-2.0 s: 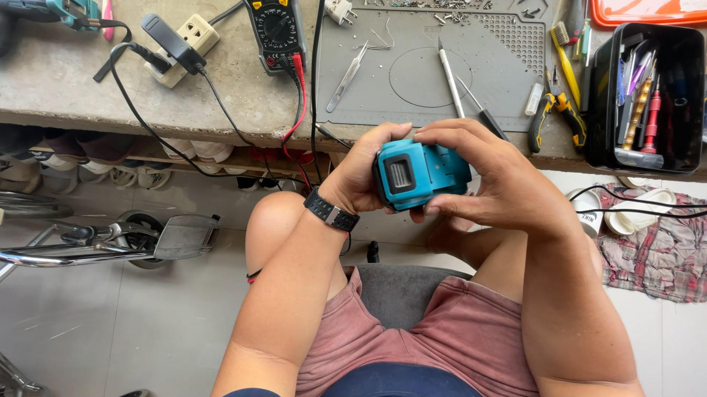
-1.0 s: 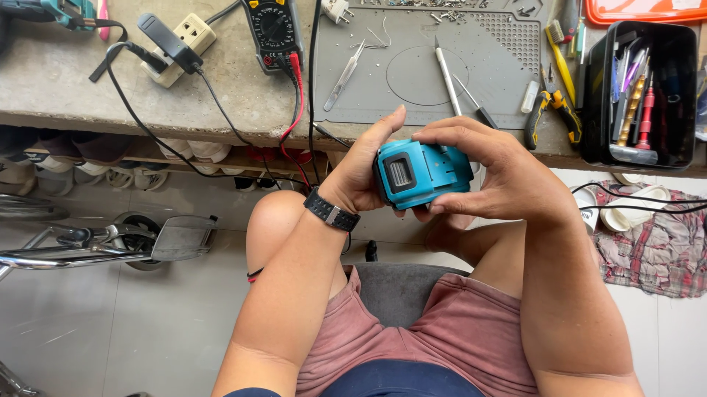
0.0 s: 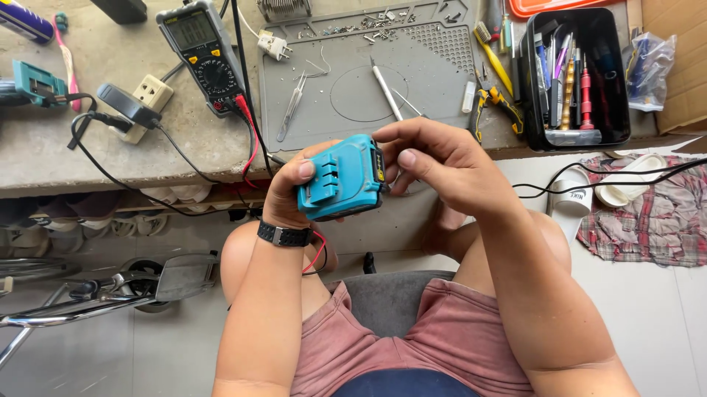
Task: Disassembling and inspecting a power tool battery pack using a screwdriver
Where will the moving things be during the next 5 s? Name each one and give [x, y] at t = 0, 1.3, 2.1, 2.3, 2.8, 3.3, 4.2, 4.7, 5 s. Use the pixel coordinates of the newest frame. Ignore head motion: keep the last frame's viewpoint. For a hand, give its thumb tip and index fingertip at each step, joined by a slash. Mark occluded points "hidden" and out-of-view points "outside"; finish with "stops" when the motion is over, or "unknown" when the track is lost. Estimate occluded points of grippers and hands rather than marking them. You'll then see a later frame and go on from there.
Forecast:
teal and black battery pack: [340, 179] [377, 160] [380, 166] [379, 158] [371, 127] [371, 133] [326, 138] [307, 117] [303, 116]
black-handled screwdriver: [416, 111] [416, 111] [416, 111] [416, 111] [416, 111] [416, 111] [416, 114] [376, 116] [356, 125]
left hand: [315, 169]/[359, 151] [386, 183]/[371, 127] [392, 194]/[384, 133] [395, 186]/[377, 124] [381, 145]/[357, 112] [348, 125]/[332, 93] [335, 120]/[328, 115] [331, 122]/[298, 102] [328, 118]/[292, 99]
right hand: [402, 154]/[378, 138] [392, 149]/[383, 120] [395, 171]/[386, 133] [392, 159]/[401, 107] [371, 137]/[392, 117] [390, 114]/[388, 108] [424, 131]/[428, 111] [403, 124]/[391, 112] [379, 131]/[366, 121]

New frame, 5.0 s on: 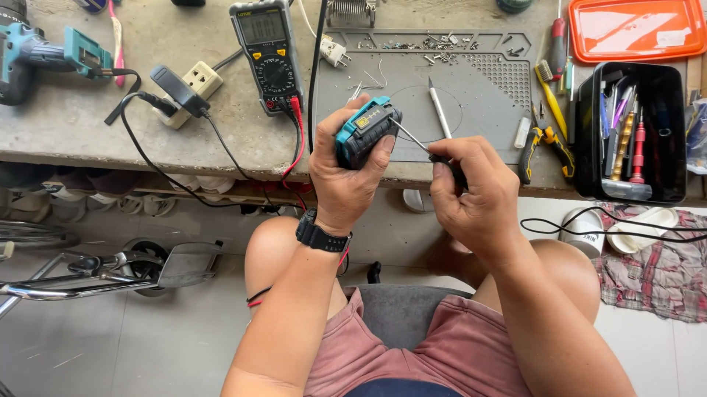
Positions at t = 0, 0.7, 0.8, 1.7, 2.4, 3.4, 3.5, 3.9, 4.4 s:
teal and black battery pack: [366, 132] [371, 138] [370, 138] [366, 142] [364, 142] [369, 147] stops
black-handled screwdriver: [431, 153] [439, 159] [438, 159] [430, 163] [422, 168] [417, 174] stops
left hand: [391, 137]/[358, 114] [392, 141]/[367, 111] [392, 142]/[368, 113] [397, 140]/[374, 114] [393, 142]/[374, 117] [394, 144]/[378, 121] stops
right hand: [442, 159]/[432, 147] [444, 163]/[443, 152] [446, 163]/[441, 155] [430, 165]/[433, 161] [421, 170]/[421, 169] [418, 170]/[410, 176] stops

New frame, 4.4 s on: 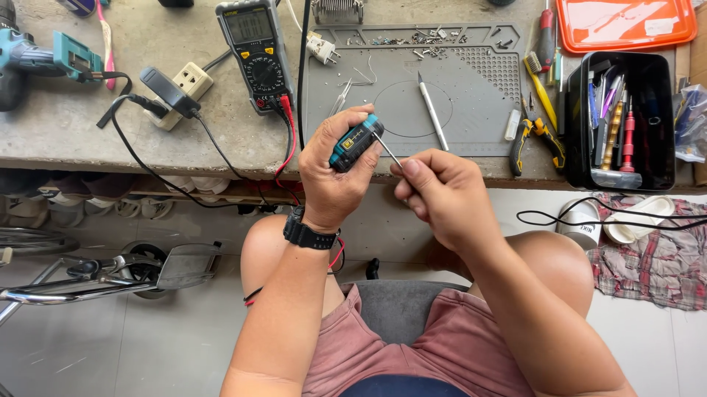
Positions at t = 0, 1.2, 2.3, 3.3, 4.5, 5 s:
teal and black battery pack: [356, 143] [369, 141] [389, 125] [354, 133] [370, 118] [368, 117]
black-handled screwdriver: [403, 170] [427, 154] [426, 119] [424, 153] [434, 143] [432, 147]
left hand: [381, 138]/[366, 118] [355, 125]/[344, 94] [372, 149]/[364, 102] [348, 141]/[351, 99] [382, 160]/[360, 105] [374, 153]/[360, 105]
right hand: [410, 162]/[399, 168] [387, 177]/[400, 136] [405, 144]/[412, 128] [387, 166]/[394, 132] [392, 162]/[408, 129] [391, 162]/[409, 131]

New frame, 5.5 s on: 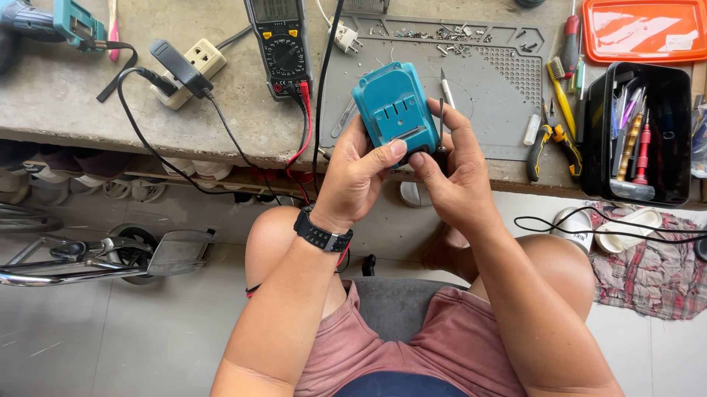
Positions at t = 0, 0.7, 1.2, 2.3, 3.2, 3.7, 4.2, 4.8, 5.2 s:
black-handled screwdriver: [441, 146] [449, 133] [440, 131] [453, 136] [453, 131] [453, 131] [454, 135] stops
left hand: [404, 142]/[396, 98] [399, 117]/[408, 121] [401, 125]/[396, 119] [416, 149]/[400, 101] [418, 153]/[400, 101] [419, 153]/[402, 102] stops
right hand: [410, 155]/[432, 101] [428, 140]/[434, 113] [430, 137]/[424, 122] [418, 154]/[427, 122] [412, 159]/[424, 126] [417, 161]/[427, 131] stops

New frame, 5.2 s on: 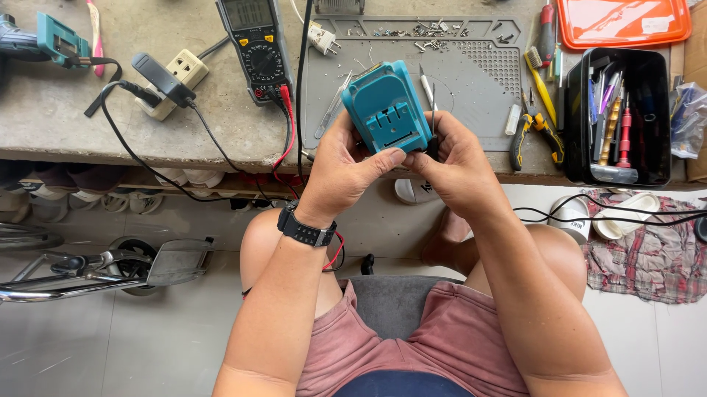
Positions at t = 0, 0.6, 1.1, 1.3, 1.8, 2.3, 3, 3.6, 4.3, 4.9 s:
teal and black battery pack: [386, 112] [381, 111] [384, 110] [387, 107] [369, 100] [386, 113] [399, 142] [399, 144] [399, 149] [408, 152]
black-handled screwdriver: [433, 132] [430, 131] [432, 132] [435, 133] [448, 133] [451, 137] [448, 121] [475, 55] outside [484, 107]
left hand: [402, 152]/[382, 104] [396, 150]/[379, 104] [398, 149]/[381, 103] [402, 147]/[384, 101] [379, 133]/[366, 98] [398, 149]/[382, 103] [403, 157]/[413, 119] [415, 159]/[399, 109] [405, 146]/[406, 126] [412, 147]/[403, 103]
right hand: [399, 157]/[407, 125] [397, 158]/[405, 125] [399, 154]/[407, 124] [403, 158]/[412, 120] [422, 137]/[423, 106] [409, 144]/[423, 104] [418, 121]/[416, 108] [464, 79]/[450, 94] [497, 26]/[496, 26] [441, 113]/[439, 107]

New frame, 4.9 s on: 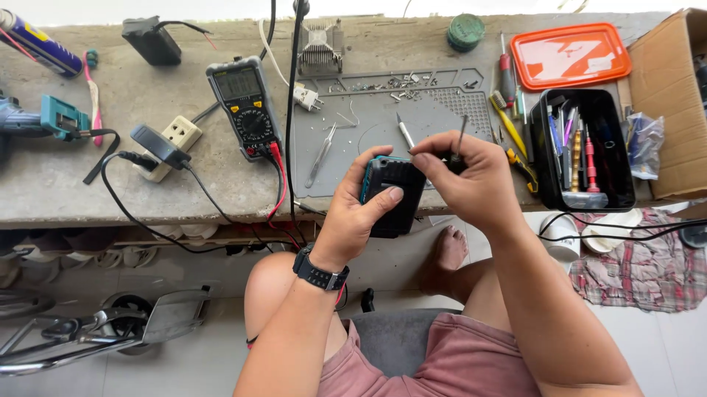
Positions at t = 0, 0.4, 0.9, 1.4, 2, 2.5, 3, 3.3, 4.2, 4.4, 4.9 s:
teal and black battery pack: [393, 196] [403, 200] [399, 188] [391, 183] [392, 182] [390, 184] [385, 185] [384, 183] [343, 161] [344, 161] [338, 162]
black-handled screwdriver: [457, 153] [465, 175] [445, 178] [431, 182] [433, 185] [428, 184] [416, 188] [414, 181] [411, 167] [407, 168] [417, 166]
left hand: [397, 192]/[385, 153] [408, 196]/[399, 153] [416, 197]/[399, 154] [405, 190]/[385, 149] [407, 189]/[388, 150] [403, 188]/[384, 152] [398, 189]/[382, 153] [396, 189]/[378, 150] [354, 164]/[333, 130] [355, 165]/[335, 130] [349, 163]/[330, 130]
right hand: [420, 160]/[418, 155] [425, 171]/[424, 167] [416, 167]/[416, 168] [407, 168]/[408, 171] [411, 169]/[410, 171] [408, 163]/[410, 166] [404, 166]/[408, 172] [398, 163]/[404, 173] [414, 168]/[412, 164] [412, 169]/[409, 163] [425, 167]/[419, 158]

